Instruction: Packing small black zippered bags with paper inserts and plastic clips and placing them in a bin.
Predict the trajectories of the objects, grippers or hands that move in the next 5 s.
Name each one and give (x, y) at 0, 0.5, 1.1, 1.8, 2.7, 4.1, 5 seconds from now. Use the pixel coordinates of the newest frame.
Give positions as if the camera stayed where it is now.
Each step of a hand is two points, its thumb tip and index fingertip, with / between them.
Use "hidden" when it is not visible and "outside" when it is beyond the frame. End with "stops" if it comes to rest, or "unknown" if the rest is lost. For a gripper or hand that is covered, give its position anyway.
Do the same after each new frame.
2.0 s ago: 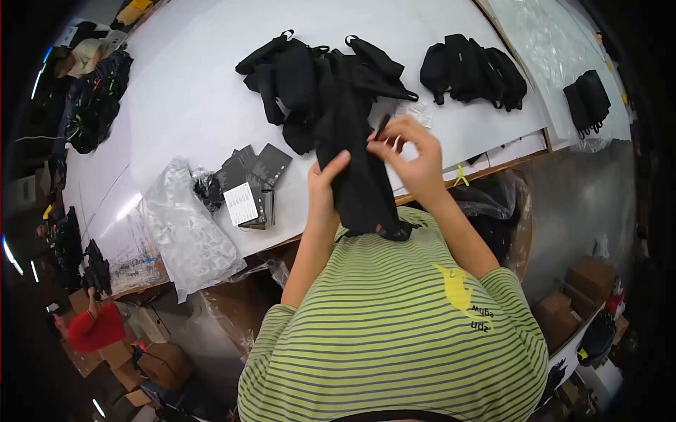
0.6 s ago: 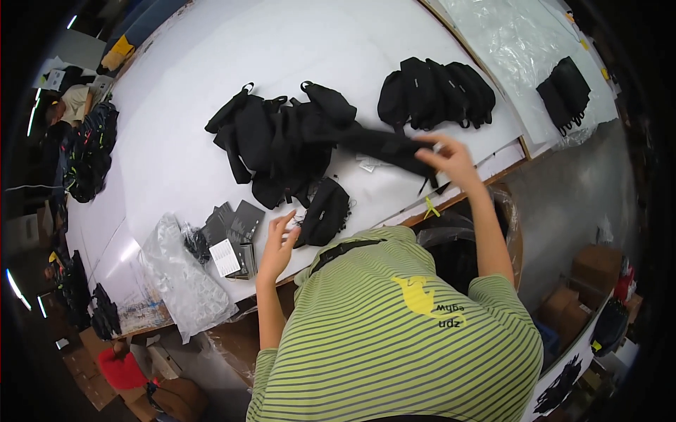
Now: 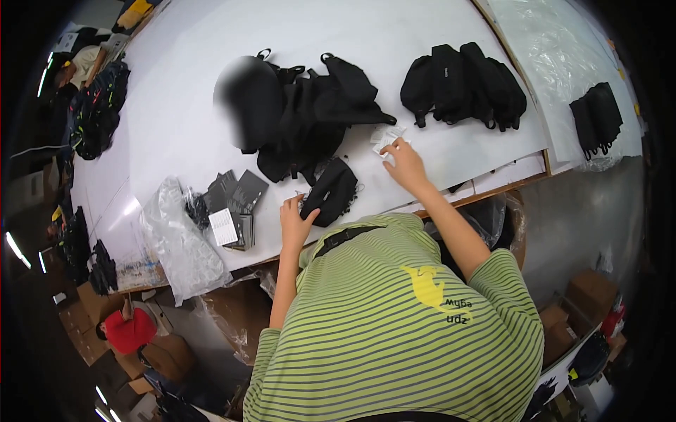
black zippered pouch: (330, 192) (304, 200) (289, 202) (289, 202) (289, 202) (289, 202) (311, 197)
dark paper hang tag: hidden hidden (225, 219) (229, 216) (289, 234) (299, 259) hidden
black string tag fastener: hidden hidden hidden (359, 176) (290, 226) (291, 238) (325, 233)
left hand: (316, 211)/(302, 196) (293, 217)/(284, 214) (234, 224)/(210, 225) (232, 221)/(214, 222) (270, 238)/(281, 233) (290, 239)/(295, 239) (315, 231)/(320, 231)
right hand: (385, 164)/(385, 155) (359, 167)/(359, 163) (359, 153)/(362, 148) (355, 177)/(357, 179) (296, 227)/(301, 224) (294, 242)/(299, 239) (334, 236)/(336, 232)

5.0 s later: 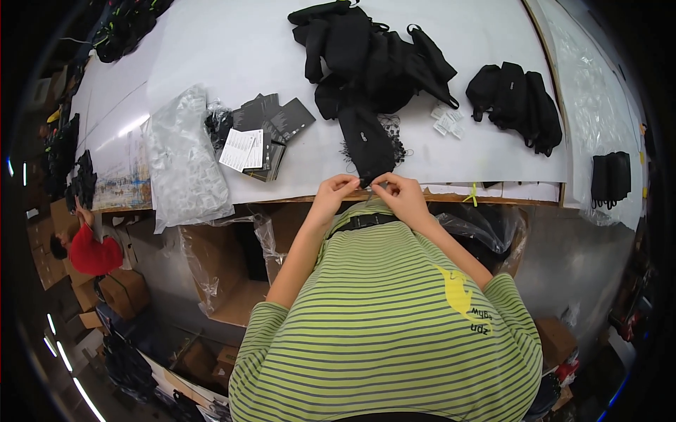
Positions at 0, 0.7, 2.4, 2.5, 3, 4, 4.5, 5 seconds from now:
black zippered pouch: (367, 142) (367, 139) (372, 151) (372, 151) (372, 154) (366, 159) (384, 157) (379, 174)
black string tag fastener: (365, 185) (368, 178) (379, 166) (379, 166) (378, 169) hidden hidden hidden
left hand: (356, 179)/(359, 182) (363, 176)/(366, 173) (372, 170)/(370, 168) (373, 170)/(370, 168) (373, 173)/(370, 172) (396, 207)/(391, 203) (378, 184)/(380, 168) (369, 202)/(384, 192)
right hand: (376, 189)/(377, 186) (370, 184)/(372, 183) (387, 159)/(387, 167) (385, 160)/(385, 168) (383, 167)/(385, 174) (359, 175)/(368, 161) (407, 158)/(407, 151) (416, 169)/(410, 162)

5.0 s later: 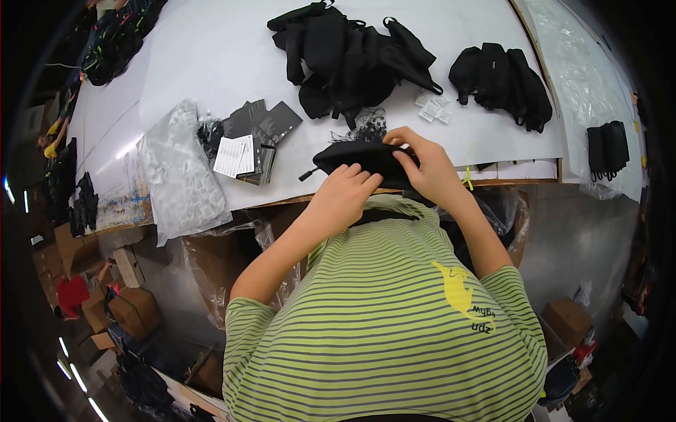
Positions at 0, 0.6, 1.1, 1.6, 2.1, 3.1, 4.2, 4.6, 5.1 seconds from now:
black zippered pouch: (365, 164) (350, 184) (346, 197) (352, 193) (363, 186) (358, 182) (398, 201) (420, 205) (439, 204)
dark paper hang tag: hidden hidden hidden hidden hidden hidden (466, 141) (478, 155) hidden
left hand: (360, 193)/(374, 182) (338, 211)/(349, 198) (339, 214)/(346, 204) (352, 217)/(350, 203) (363, 220)/(360, 207) (354, 198)/(350, 188) (386, 219)/(380, 209) (412, 214)/(411, 204) (436, 196)/(431, 194)
right hand: (401, 154)/(395, 148) (374, 190)/(372, 181) (370, 206)/(364, 201) (381, 196)/(370, 180) (393, 171)/(389, 157) (386, 163)/(374, 155) (472, 124)/(463, 133) (487, 144)/(479, 156) (450, 219)/(450, 212)

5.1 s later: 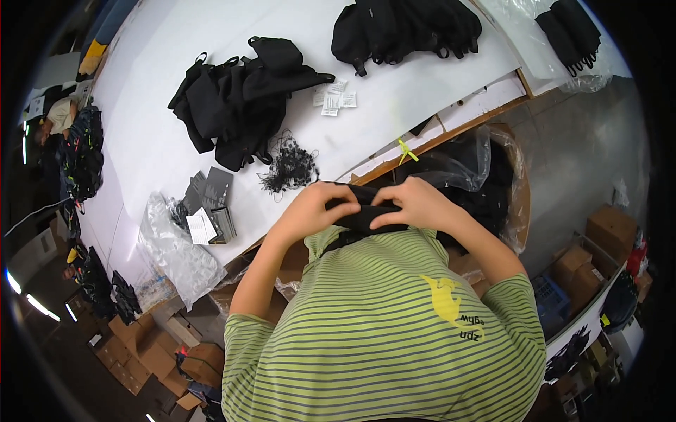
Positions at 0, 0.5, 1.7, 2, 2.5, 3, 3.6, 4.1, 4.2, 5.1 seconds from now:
black zippered pouch: (361, 208) (382, 177) (296, 168) (258, 156) (277, 154) (312, 158) (306, 144) (325, 140) stops
black zippered pouch: (348, 37) (348, 37) (348, 37) (348, 37) (348, 37) (348, 37) (348, 37) (344, 34) (347, 31) (344, 124)
left hand: (354, 202)/(351, 200) (321, 105)/(312, 108) (296, 159)/(298, 145) (251, 141)/(263, 134) (256, 153)/(270, 143) (272, 159)/(272, 154) (312, 132)/(315, 133) (318, 127)/(317, 132) (323, 127)/(321, 133) (335, 134)/(324, 136)
right hand: (377, 221)/(381, 209) (397, 196)/(404, 186) (287, 106)/(283, 96) (299, 162)/(297, 156) (314, 172)/(288, 156) (350, 132)/(334, 123) (357, 110)/(361, 95) (348, 59)/(344, 32) (350, 58)/(350, 31) (364, 143)/(368, 114)

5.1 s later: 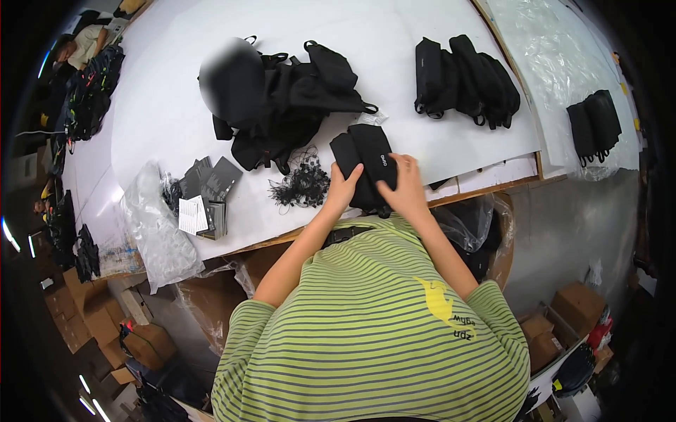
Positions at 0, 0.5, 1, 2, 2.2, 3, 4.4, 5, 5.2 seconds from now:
black zippered pouch: (471, 71) (471, 71) (471, 71) (471, 71) (471, 71) (471, 71) hidden (391, 155) (389, 152)
black zippered pouch: (375, 158) (380, 154) (366, 162) (362, 157) (361, 156) (361, 156) hidden (364, 159) (365, 155)
black zippered pouch: (429, 73) (429, 73) (429, 68) (379, 164) (380, 163) (376, 160) hidden (378, 158) (377, 155)
black zippered pouch: (450, 82) (450, 82) (450, 82) (450, 82) (450, 82) (398, 151) hidden (388, 149) (387, 146)
black zippered pouch: hidden hidden hidden (485, 69) (485, 69) (485, 69) (485, 69) (467, 80) (432, 125)
left hand: (361, 164)/(347, 161) (361, 166)/(340, 159) (373, 171)/(342, 153) (386, 183)/(394, 158) (387, 185)/(394, 159) (388, 182)/(392, 153) unknown
right hand: (386, 182)/(398, 156) (386, 179)/(386, 154) (421, 93)/(436, 75) (391, 178)/(393, 157) (406, 154)/(411, 134) (404, 182)/(405, 147) (441, 136)/(450, 121) (460, 124)/(463, 118) (429, 166)/(429, 159)

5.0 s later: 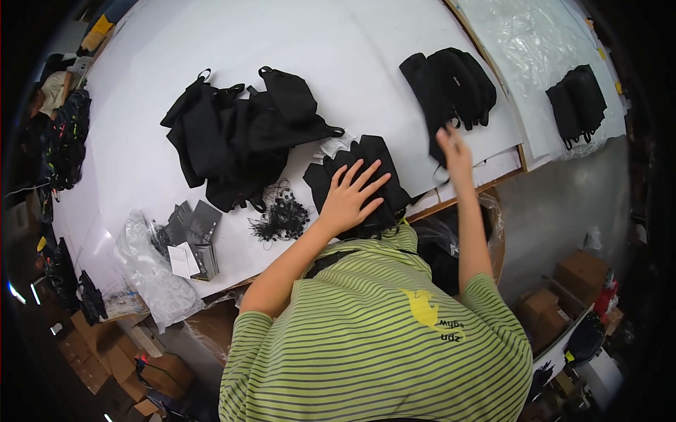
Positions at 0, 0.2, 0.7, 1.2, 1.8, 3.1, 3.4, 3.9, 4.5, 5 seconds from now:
black zippered pouch: (432, 110) (397, 166) (393, 164) (398, 154) (396, 154) (399, 150) (414, 144) (404, 144) (371, 143) (387, 166)
black zippered pouch: (415, 79) (415, 79) (421, 79) (413, 151) (417, 149) (412, 144) (425, 141) (417, 140) (388, 139) (402, 160)
black zippered pouch: (456, 87) (456, 87) (456, 87) (456, 87) (456, 86) (423, 154) (424, 149) (426, 150) (420, 147) (427, 156)
black zippered pouch: (474, 84) (474, 84) (474, 84) (474, 84) (474, 84) (436, 125) (438, 139) (446, 142) (431, 140) (436, 150)
black zippered pouch: (487, 89) (487, 89) (487, 89) (487, 89) (487, 89) (487, 89) (487, 89) (475, 70) (436, 127) (430, 137)
left hand: (380, 199)/(388, 175) (387, 189)/(395, 165) (397, 191)/(407, 168) (410, 185)/(420, 160) (411, 189)/(418, 166) (426, 173)/(435, 147) (446, 172)/(457, 146) (448, 179)/(455, 151) (435, 174)/(437, 140) (349, 202)/(323, 195)
right hand: (433, 133)/(437, 124) (406, 181)/(405, 171) (427, 102)/(438, 83) (424, 175)/(425, 161) (470, 96)/(479, 83) (454, 141)/(457, 123) (447, 164)/(451, 151) (471, 103)/(483, 79) (465, 164)/(456, 140) (444, 153)/(449, 146)

